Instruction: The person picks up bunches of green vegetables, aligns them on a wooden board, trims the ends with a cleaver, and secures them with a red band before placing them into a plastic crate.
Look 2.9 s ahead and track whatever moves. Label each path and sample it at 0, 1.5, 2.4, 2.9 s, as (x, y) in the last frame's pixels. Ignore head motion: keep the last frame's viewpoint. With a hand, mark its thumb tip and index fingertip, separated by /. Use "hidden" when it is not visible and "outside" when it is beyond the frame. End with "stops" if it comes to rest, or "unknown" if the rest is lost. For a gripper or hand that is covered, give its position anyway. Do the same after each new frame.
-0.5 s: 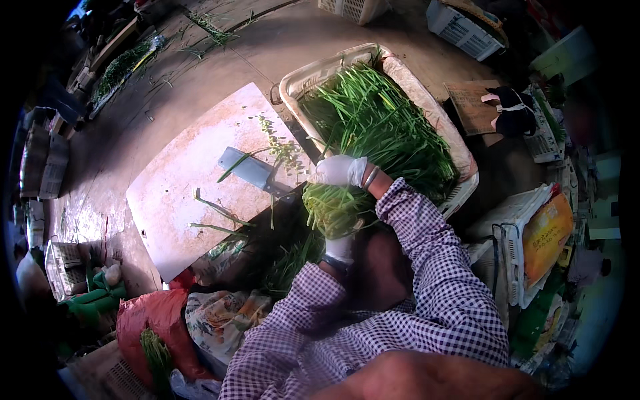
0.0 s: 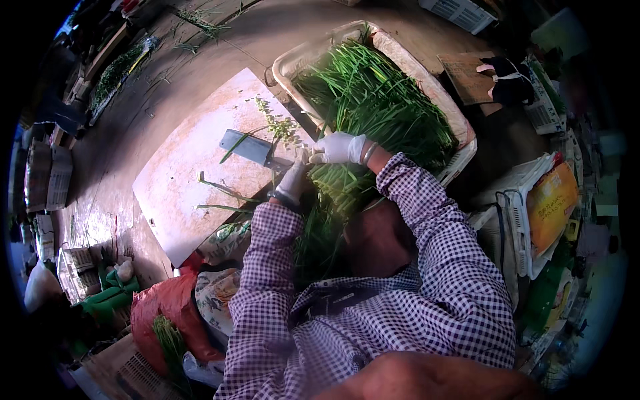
bunch of green chives: (335, 195) (385, 174) (384, 179) (382, 174)
left hand: (298, 167)/(315, 158) (379, 198)/(379, 188) (380, 204)/(379, 197) (373, 208)/(370, 191)
right hand: (313, 160)/(318, 151) (380, 202)/(371, 200) (387, 208)/(378, 207) (385, 209)/(384, 214)

